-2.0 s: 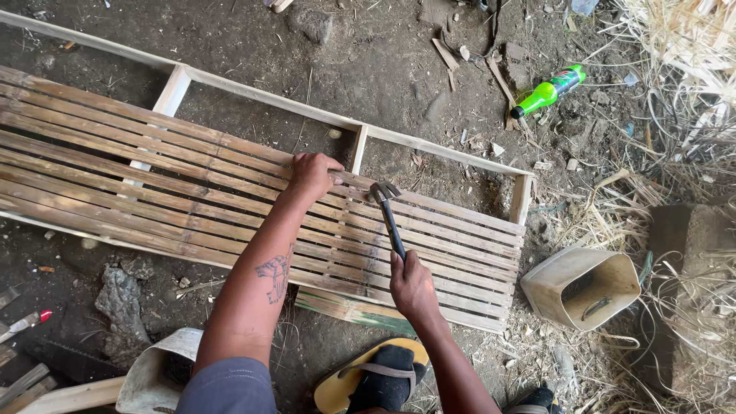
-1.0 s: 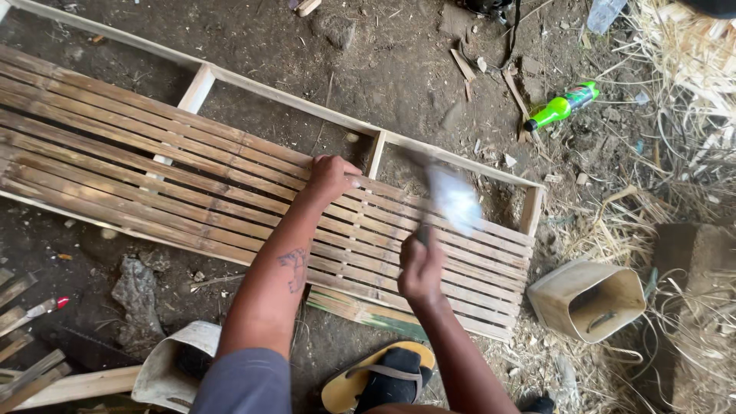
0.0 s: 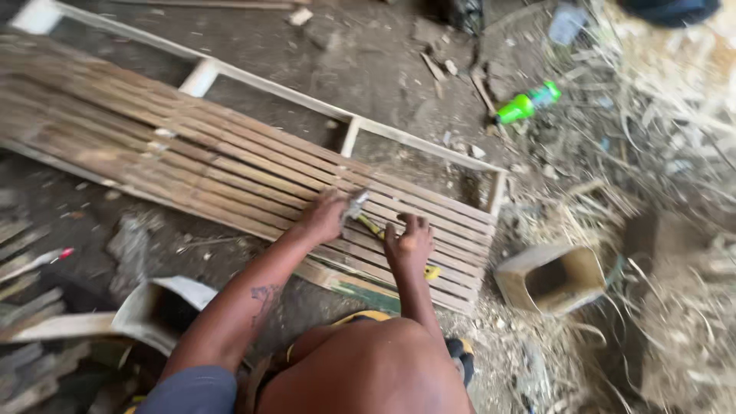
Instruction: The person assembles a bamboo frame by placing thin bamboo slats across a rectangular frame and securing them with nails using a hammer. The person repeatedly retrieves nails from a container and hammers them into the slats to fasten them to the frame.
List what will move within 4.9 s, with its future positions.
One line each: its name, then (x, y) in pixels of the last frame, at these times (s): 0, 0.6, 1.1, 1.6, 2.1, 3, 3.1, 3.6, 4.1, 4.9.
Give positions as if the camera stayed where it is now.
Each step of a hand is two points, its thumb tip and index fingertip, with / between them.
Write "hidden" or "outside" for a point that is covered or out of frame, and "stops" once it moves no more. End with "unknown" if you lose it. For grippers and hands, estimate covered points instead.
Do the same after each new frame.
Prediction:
small bunch of nails: hidden hidden (191, 277) (123, 309) (60, 307) (53, 356) (47, 364) (58, 330) (35, 320) outside
left hand: (335, 217)/(345, 205) (300, 278)/(302, 273) (181, 264)/(183, 254) (24, 292)/(1, 287) (14, 299)/outside (6, 375)/outside (7, 375)/outside (41, 325)/(20, 316) (52, 321)/(3, 322) (18, 317)/outside
right hand: (387, 227)/(398, 219) (297, 286)/(292, 274) (193, 302)/(193, 292) (101, 301)/(102, 291) (54, 294)/(55, 293) (92, 355)/(90, 340) (103, 357)/(101, 339) (67, 337)/(68, 322) (33, 300)/(30, 300) (13, 281)/(7, 282)

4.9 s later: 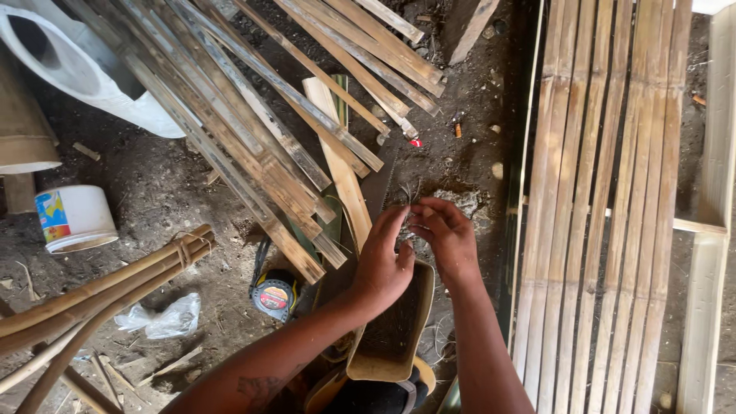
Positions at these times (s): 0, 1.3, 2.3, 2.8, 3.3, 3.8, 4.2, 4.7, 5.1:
bundle of bamboo slats: (362, 55) (362, 55) (338, 55) (366, 98) (478, 225) (509, 281) (527, 298) (540, 308) (519, 305)
single long bamboo slat: hidden hidden hidden hidden hidden (320, 362) (320, 362) (415, 340) (484, 312)
left hand: (405, 242)/(406, 205) (412, 291)/(428, 271) (371, 119)/(341, 131) (384, 124)/(376, 134) (399, 158)/(385, 170) (475, 206)/(474, 201) (636, 383)/(625, 373) outside outside
right hand: (427, 212)/(422, 201) (383, 196)/(376, 185) (412, 123)/(416, 110) (387, 131)/(410, 105) (466, 219)/(464, 207) (546, 379)/(559, 346) outside outside outside

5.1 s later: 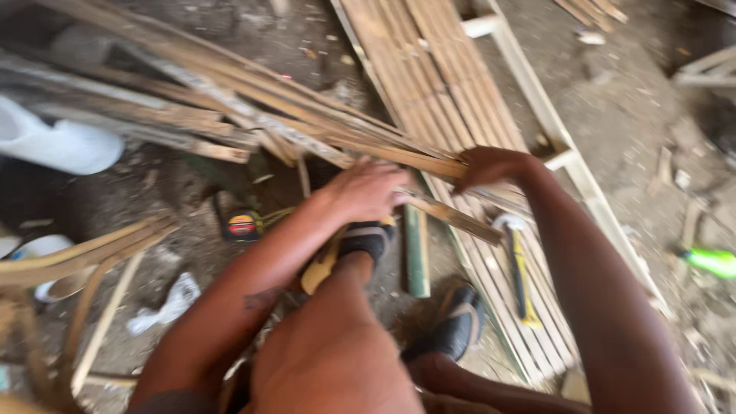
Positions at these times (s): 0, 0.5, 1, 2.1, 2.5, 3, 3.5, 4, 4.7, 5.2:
bundle of bamboo slats: (293, 109) (289, 107) (282, 109) (251, 113) (400, 133) (557, 198) (730, 161) outside (632, 164) (632, 107)
single long bamboo slat: (305, 144) (309, 167) (296, 152) hidden hidden hidden hidden hidden hidden hidden
left hand: (405, 200)/(405, 188) (386, 216)/(401, 208) (407, 203)/(406, 207) (203, 134)/(191, 125) (365, 116)/(392, 129) (577, 187)/(552, 191) outside outside (580, 154)/(593, 161) (579, 101)/(595, 101)
right hand: (455, 199)/(457, 182) (459, 200)/(460, 184) (475, 215)/(488, 180) (439, 189)/(448, 166) (663, 261)/(684, 240) outside (640, 363)/(700, 348) (668, 313)/(684, 299) (683, 348)/(735, 317) (671, 246)/(693, 235)

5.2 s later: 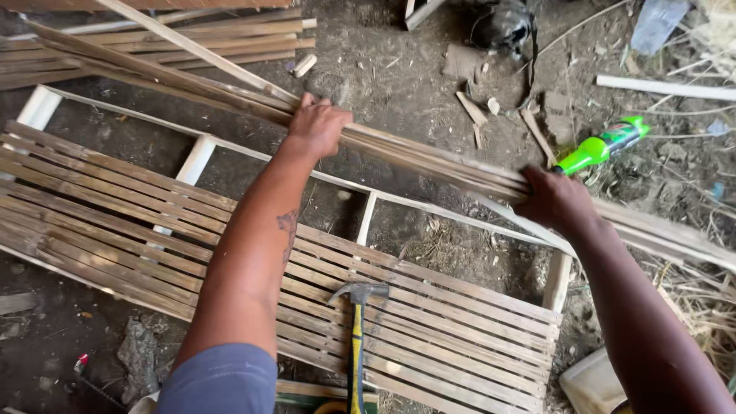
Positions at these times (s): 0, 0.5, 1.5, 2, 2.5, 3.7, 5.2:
claw hammer with yellow and black handle: (358, 343) (358, 343) (358, 343) (432, 338) (491, 325) (480, 332) (480, 332)
bundle of bamboo slats: (357, 140) (370, 128) (387, 151) (387, 151) (387, 151) (442, 156) (451, 154)
left hand: (328, 144)/(342, 130) (326, 153)/(327, 115) (389, 291)/(376, 257) (425, 340)/(427, 323) (477, 266)/(479, 263) (454, 175)/(468, 164) (463, 180)/(465, 173)
right hand: (514, 206)/(522, 178) (482, 195)/(502, 165) (601, 382)/(641, 350) (452, 361)/(459, 327) (491, 333)/(495, 320) (631, 220)/(631, 216) (622, 227)/(629, 204)

